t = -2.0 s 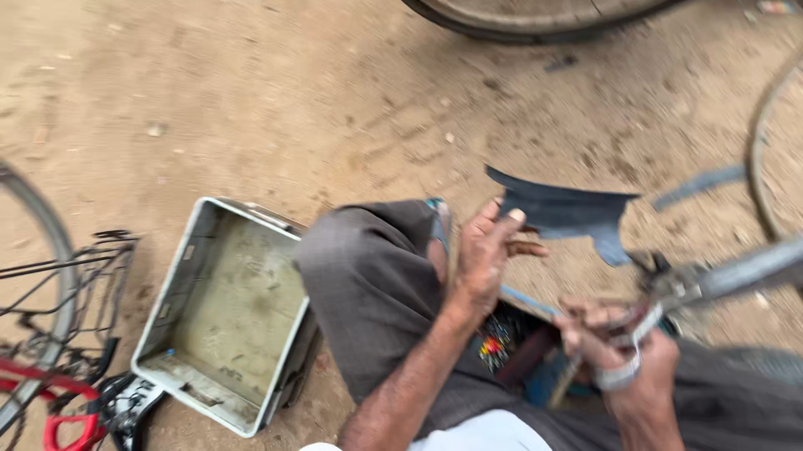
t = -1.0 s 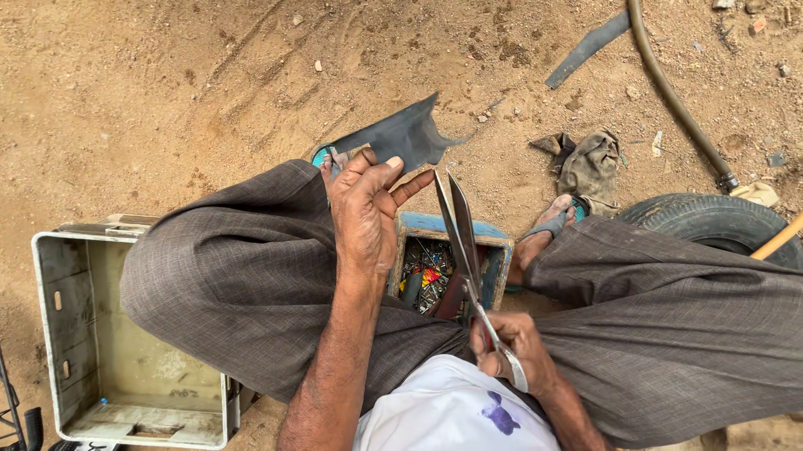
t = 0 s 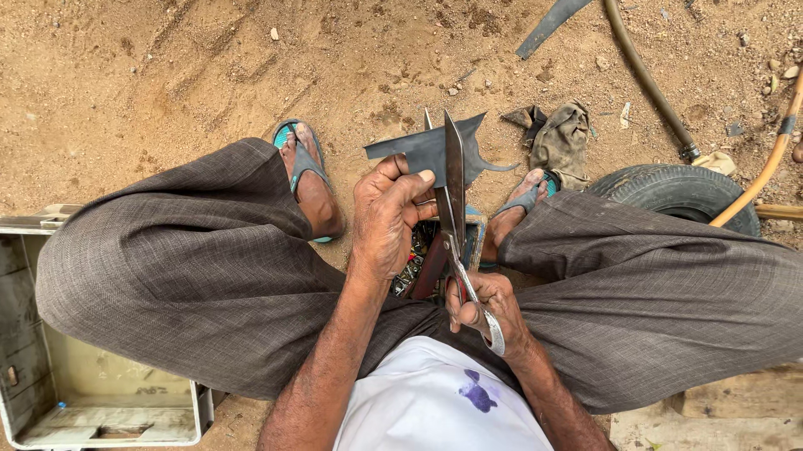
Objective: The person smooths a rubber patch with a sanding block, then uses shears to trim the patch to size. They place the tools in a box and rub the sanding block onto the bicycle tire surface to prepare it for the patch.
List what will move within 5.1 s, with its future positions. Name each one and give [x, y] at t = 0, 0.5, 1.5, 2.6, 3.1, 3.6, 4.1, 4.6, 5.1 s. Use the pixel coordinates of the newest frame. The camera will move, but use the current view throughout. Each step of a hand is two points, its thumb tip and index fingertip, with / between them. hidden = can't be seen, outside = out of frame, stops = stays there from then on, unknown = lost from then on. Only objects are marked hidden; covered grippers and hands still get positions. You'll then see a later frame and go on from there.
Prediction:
large metal shears with red handle: [454, 241] [451, 242] [466, 237] [452, 251] [505, 212] [576, 159] [545, 142] [541, 155] [476, 245]
dark grey rubber patch: [424, 153] [422, 154] [437, 163] [441, 178] [452, 192] [464, 206] [462, 222] [432, 206] [409, 190]
grey rubber strip offcut: hidden hidden [469, 124] hidden hidden [432, 270] stops
left hand: [423, 174]/[426, 171] [422, 176]/[431, 167] [425, 162]/[430, 168] [424, 186]/[436, 188] [405, 224]/[396, 218] [454, 203]/[452, 208] [406, 186]/[442, 209] [444, 226]/[433, 186] [412, 200]/[409, 176]
right hand: [470, 315]/[458, 313] [446, 314]/[457, 320] [504, 317]/[473, 319] [451, 317]/[455, 330] unknown

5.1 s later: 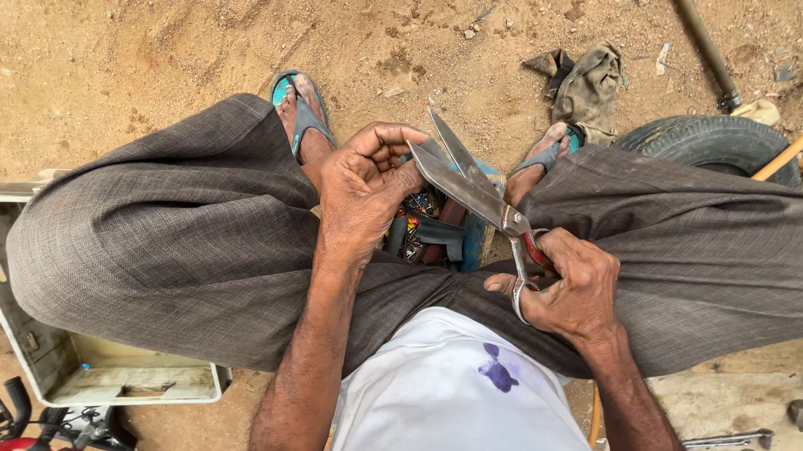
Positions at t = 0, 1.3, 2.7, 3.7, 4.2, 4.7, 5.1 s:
large metal shears with red handle: [498, 213] [494, 216] [500, 217] [495, 214] [537, 197] [497, 219] [491, 217]
left hand: [428, 165]/[424, 137] [431, 170]/[415, 135] [432, 154]/[408, 109] [437, 162]/[414, 119] [431, 155]/[423, 123] [430, 154]/[405, 125] [431, 159]/[409, 129]
right hand: [485, 282]/[541, 267] [478, 289]/[531, 266] [474, 278]/[532, 267] [492, 265]/[531, 275] [502, 259]/[543, 278] [472, 281]/[522, 279] [470, 276]/[521, 271]

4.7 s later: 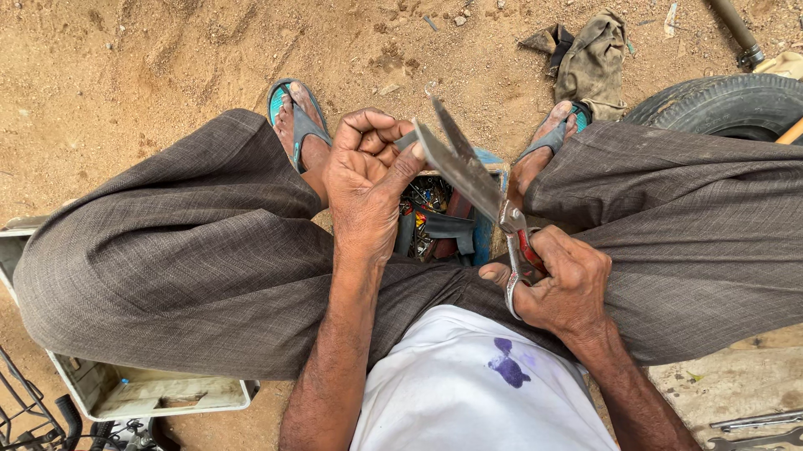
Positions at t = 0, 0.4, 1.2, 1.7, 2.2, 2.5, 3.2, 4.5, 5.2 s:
large metal shears with red handle: [499, 208] [493, 206] [492, 200] [495, 202] [526, 186] [525, 189] [492, 205] [496, 205] [520, 187]
dark grey rubber patch: [408, 140] [423, 141] [425, 140] [420, 141] [416, 142] [413, 137] hidden hidden [423, 142]
left hand: [420, 148]/[393, 121] [422, 153]/[397, 125] [425, 154]/[399, 125] [428, 156]/[403, 125] [423, 150]/[402, 114] [413, 144]/[398, 118] [422, 149]/[399, 132] [426, 154]/[404, 133] [423, 148]/[410, 116]
right hand: [479, 273]/[531, 266] [477, 268]/[529, 258] [477, 264]/[533, 252] [484, 260]/[533, 261] [506, 245]/[549, 261] [495, 254]/[550, 260] [473, 264]/[526, 259] [478, 259]/[530, 262] [497, 247]/[540, 264]

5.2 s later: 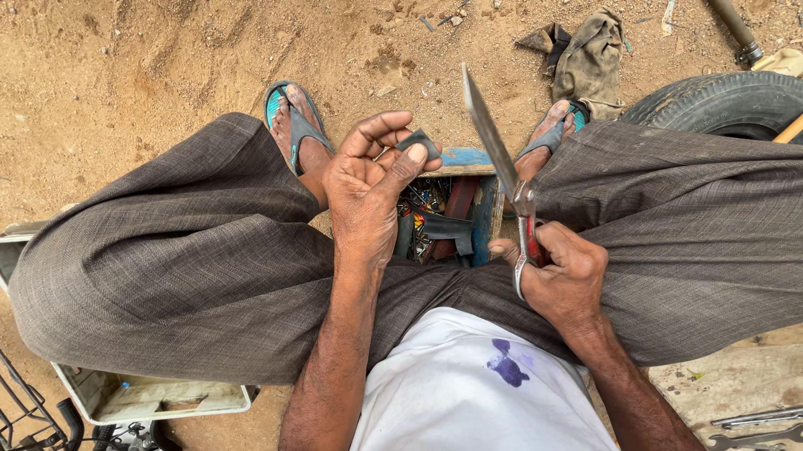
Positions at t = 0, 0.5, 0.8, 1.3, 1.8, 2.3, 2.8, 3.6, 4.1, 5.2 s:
large metal shears with red handle: [517, 188] [497, 201] [496, 198] [504, 196] [525, 179] [503, 197] [503, 198] [534, 179] [530, 184] [529, 188]
dark grey rubber patch: [419, 144] [397, 153] [404, 152] [415, 150] [426, 148] [414, 161] [418, 156] [423, 148] [424, 141] [436, 153]
left hand: [419, 151]/[405, 119] [414, 147]/[406, 135] [424, 155]/[412, 139] [432, 160]/[421, 144] [430, 154]/[426, 124] [434, 164]/[417, 115] [432, 168]/[418, 118] [430, 154]/[423, 112] [430, 151]/[426, 121] [447, 164]/[447, 144]
right hand: [495, 248]/[539, 265] [475, 256]/[533, 253] [477, 247]/[534, 248] [481, 247]/[535, 250] [495, 246]/[551, 252] [490, 257]/[551, 248] [492, 256]/[550, 249] [512, 243]/[563, 253] [509, 250]/[565, 251] [517, 242]/[563, 254]

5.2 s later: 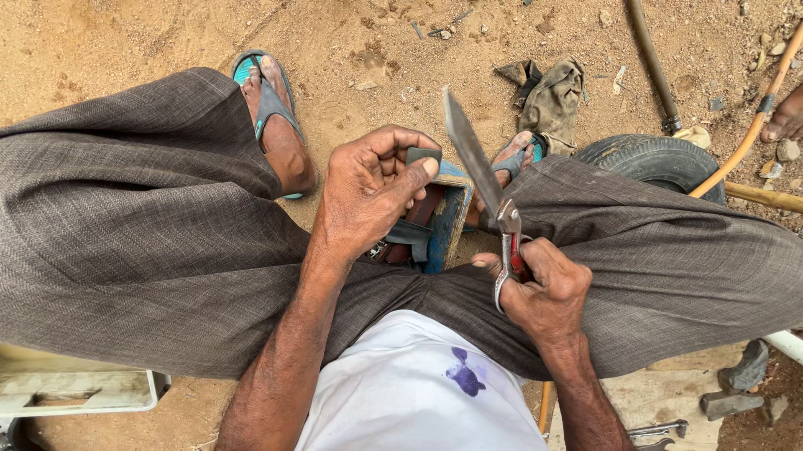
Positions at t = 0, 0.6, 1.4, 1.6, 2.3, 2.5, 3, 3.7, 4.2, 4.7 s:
large metal shears with red handle: [499, 207] [508, 173] [490, 205] [493, 207] [496, 206] [528, 167] [538, 135] [615, 133] [702, 177] [524, 186]
dark grey rubber patch: [424, 158] [435, 185] [434, 167] [433, 162] [429, 163] [428, 160] [401, 176] [378, 150] [419, 157] [334, 115]
left hand: [433, 170]/[435, 151] [447, 194]/[459, 171] [428, 177]/[431, 156] [428, 177]/[430, 152] [434, 177]/[438, 161] [429, 169]/[436, 162] [357, 125]/[450, 136] [398, 144]/[399, 119] [430, 162]/[442, 136] [356, 112]/[361, 86]
right hand: [481, 255]/[521, 272] [484, 245]/[499, 250] [459, 268]/[515, 258] [460, 268]/[517, 255] [463, 262]/[511, 271] [489, 230]/[516, 250] [510, 180]/[533, 197] [582, 157]/[596, 177] [651, 198]/[665, 218] [547, 233]/[544, 216]

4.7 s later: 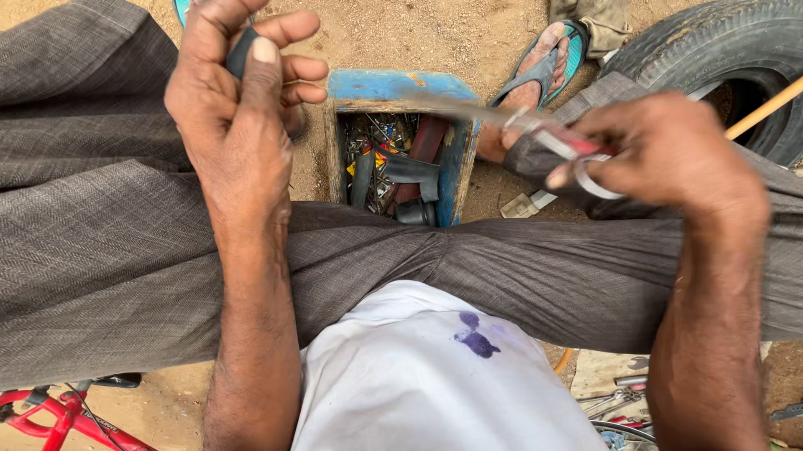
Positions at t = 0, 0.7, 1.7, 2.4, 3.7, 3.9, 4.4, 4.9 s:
large metal shears with red handle: [527, 125] [416, 188] stops
dark grey rubber patch: [243, 53] [322, 55] [370, 46] [377, 25] [395, 22] [398, 22] [389, 6] [435, 61]
reddish wooden sanding block: [423, 150] hidden [671, 11] [515, 113] [469, 9] [516, 34] [546, 100] [539, 14]
left hand: [274, 42]/outside [333, 64]/[345, 28] [365, 72]/[365, 29] [369, 43]/[370, 14] [422, 43]/[427, 11] [396, 41]/[386, 3] [384, 34]/outside [425, 95]/[437, 48]
right hand: [574, 169]/[571, 147] [438, 142]/[434, 132] outside outside [446, 44]/outside outside [497, 76]/outside outside

